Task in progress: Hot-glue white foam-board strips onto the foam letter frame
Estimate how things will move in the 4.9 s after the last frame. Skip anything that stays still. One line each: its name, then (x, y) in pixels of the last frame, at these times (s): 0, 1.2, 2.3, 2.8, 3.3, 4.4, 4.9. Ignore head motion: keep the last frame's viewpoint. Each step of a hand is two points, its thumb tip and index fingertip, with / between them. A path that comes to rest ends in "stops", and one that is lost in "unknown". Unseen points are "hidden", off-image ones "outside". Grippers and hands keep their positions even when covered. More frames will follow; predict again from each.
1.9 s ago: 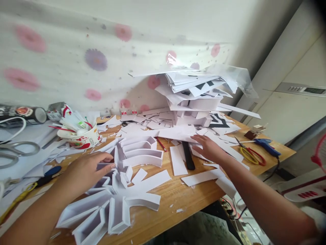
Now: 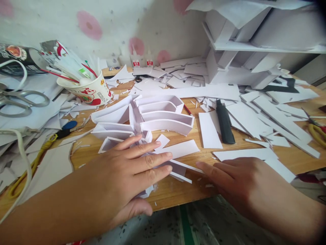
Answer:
long white foam-board strip: (191, 168) (192, 181) (187, 186) (225, 195) (229, 201) (227, 194) (216, 179)
black utility knife: (225, 122) (225, 122) (225, 122) (225, 122) (237, 119) (226, 129) (251, 97)
left hand: (154, 207)/(172, 172) (145, 168)/(164, 159) (173, 159)/(179, 167) (163, 164)/(177, 169) (167, 161)/(177, 171) (168, 163)/(178, 173) (168, 162)/(176, 171)

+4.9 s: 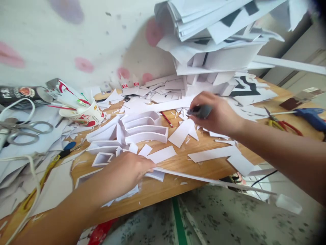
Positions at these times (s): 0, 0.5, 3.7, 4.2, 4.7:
long white foam-board strip: (209, 180) (197, 171) (202, 115) stops
black utility knife: (200, 111) (201, 125) stops
left hand: (146, 167)/(154, 174) (132, 212)/(159, 210) unknown
right hand: (194, 116)/(191, 113) (207, 180)/(191, 139) unknown

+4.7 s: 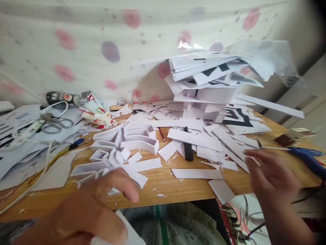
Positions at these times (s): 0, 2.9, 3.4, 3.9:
small white foam-board piece: (125, 233) hidden (116, 137) (118, 134)
blue hot glue gun: (308, 160) outside (177, 141) (168, 142)
right hand: (233, 157)/(233, 152) outside/(317, 160) (158, 155)/(156, 154) (146, 148)/(146, 148)

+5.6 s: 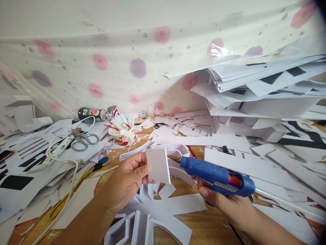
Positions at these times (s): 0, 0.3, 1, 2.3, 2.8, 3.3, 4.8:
small white foam-board piece: (158, 165) (157, 162) (152, 158) (147, 155) (185, 206) (186, 224) (188, 221)
blue hot glue gun: (216, 178) (216, 179) (215, 183) (207, 182) (234, 140) (233, 140) (231, 141)
left hand: (151, 167)/(154, 165) (150, 164)/(153, 163) (147, 160)/(151, 153) (141, 155)/(143, 151) (170, 199)/(172, 202) (176, 209)/(179, 218) (175, 226)/(182, 219)
right hand: (198, 190)/(199, 189) (197, 189)/(201, 193) (197, 191)/(212, 202) (200, 194)/(202, 195) (216, 150)/(222, 156) (219, 150)/(223, 158) (214, 151)/(220, 154)

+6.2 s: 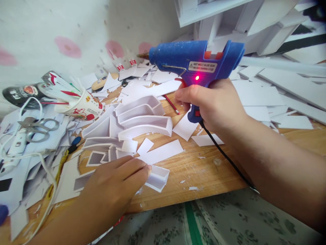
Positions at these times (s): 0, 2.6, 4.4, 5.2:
long white foam-board strip: (257, 95) (257, 95) (249, 94) (193, 131)
blue hot glue gun: (196, 64) (201, 59) outside hidden
left hand: (138, 177)/(150, 176) (131, 173)/(146, 170) (195, 103)/(205, 89) (151, 150)/(147, 153)
right hand: (177, 93)/(183, 90) (175, 89)/(181, 81) (311, 179)/(274, 164) outside/(295, 171)

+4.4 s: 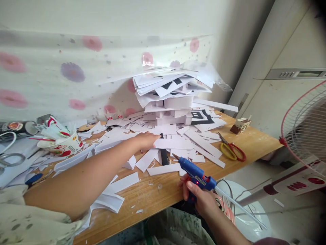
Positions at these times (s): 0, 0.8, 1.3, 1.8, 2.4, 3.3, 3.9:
long white foam-board strip: (172, 144) (141, 159) (141, 166) (145, 165) (144, 172) (140, 174) (141, 173)
blue hot glue gun: (196, 175) (184, 172) (175, 168) (176, 168) (174, 174) (244, 138) (232, 142)
left hand: (153, 147)/(160, 139) (116, 176)/(112, 179) (119, 180)/(110, 187) (123, 181)/(113, 186) (122, 182)/(111, 192) (122, 180)/(115, 192) (122, 178)/(115, 191)
right hand: (187, 183)/(181, 180) (180, 179)/(175, 176) (173, 180)/(169, 176) (174, 181)/(169, 180) (167, 186)/(163, 183) (238, 142)/(244, 142) (206, 140)/(202, 138)

